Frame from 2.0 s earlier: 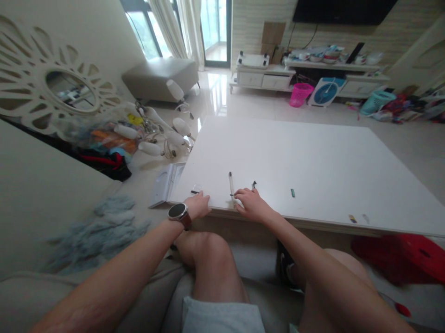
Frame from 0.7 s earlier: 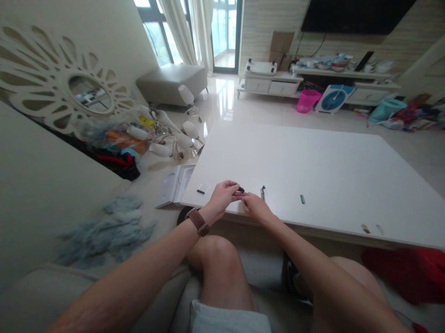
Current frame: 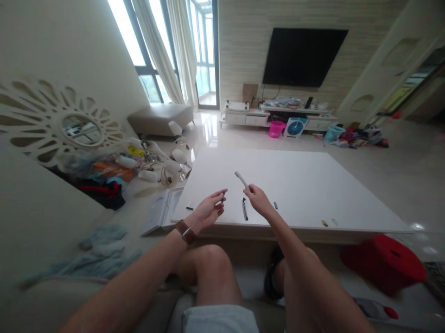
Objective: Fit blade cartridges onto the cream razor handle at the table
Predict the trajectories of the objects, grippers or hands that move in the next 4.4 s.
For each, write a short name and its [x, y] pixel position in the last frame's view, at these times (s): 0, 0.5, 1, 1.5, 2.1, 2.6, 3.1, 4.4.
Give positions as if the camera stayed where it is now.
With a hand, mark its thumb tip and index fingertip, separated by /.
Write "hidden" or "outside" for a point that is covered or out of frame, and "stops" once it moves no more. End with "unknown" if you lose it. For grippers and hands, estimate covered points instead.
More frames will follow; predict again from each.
cream toothbrush-like handle: [244, 182] [232, 188] [236, 191] [226, 196] [228, 197] [223, 202] stops
razor blade cartridge: [224, 197] [221, 198] [218, 199] [215, 199] [213, 200] [214, 203] stops
left hand: [224, 195]/[227, 189] [222, 200]/[221, 200] [226, 205]/[227, 207] [216, 201]/[215, 201] stops
right hand: [245, 189]/[246, 193] [220, 198]/[219, 200] [223, 202]/[227, 206] [229, 197]/[227, 207] [229, 199]/[231, 209] [226, 203]/[230, 213] stops

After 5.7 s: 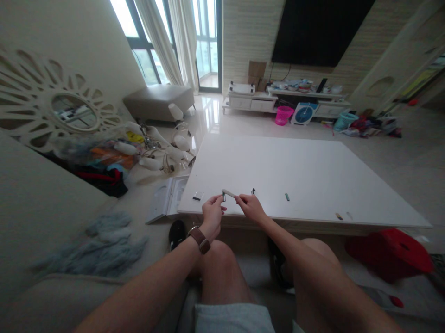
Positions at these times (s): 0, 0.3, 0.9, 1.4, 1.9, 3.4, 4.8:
right hand: [235, 197]/[238, 207] [237, 195]/[242, 205] [239, 191]/[243, 202] [238, 193]/[240, 202] [240, 192]/[244, 203] stops

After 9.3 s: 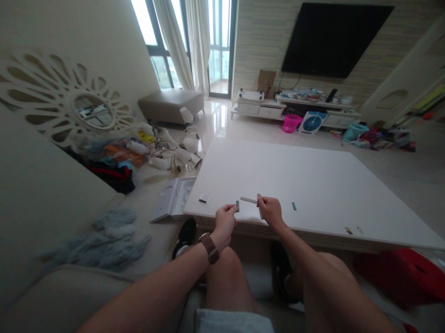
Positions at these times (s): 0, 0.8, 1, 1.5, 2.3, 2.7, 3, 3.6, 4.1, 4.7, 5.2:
cream toothbrush-like handle: [252, 201] [248, 204] [253, 200] [252, 200] [245, 208] [251, 204] [251, 210] [252, 208] [253, 208] [253, 203] [255, 200]

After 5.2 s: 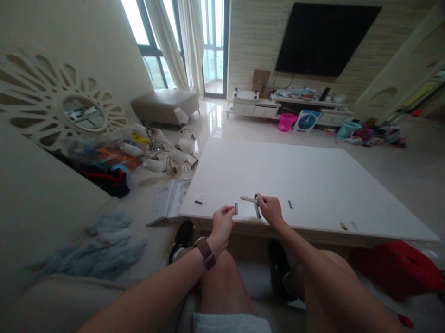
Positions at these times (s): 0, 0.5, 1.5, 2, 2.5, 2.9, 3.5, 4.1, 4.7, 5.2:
cream toothbrush-like handle: [251, 200] [250, 200] [248, 203] [246, 204] [242, 208] [244, 206] [242, 207] [241, 207] [245, 204] [242, 208]
right hand: [258, 194]/[257, 207] [257, 195]/[257, 208] [254, 197]/[255, 210] [252, 197]/[253, 211] [248, 200]/[249, 214] [250, 198]/[250, 212] [249, 198]/[250, 212] [247, 199]/[250, 213] [250, 196]/[254, 210] [246, 200]/[249, 213]

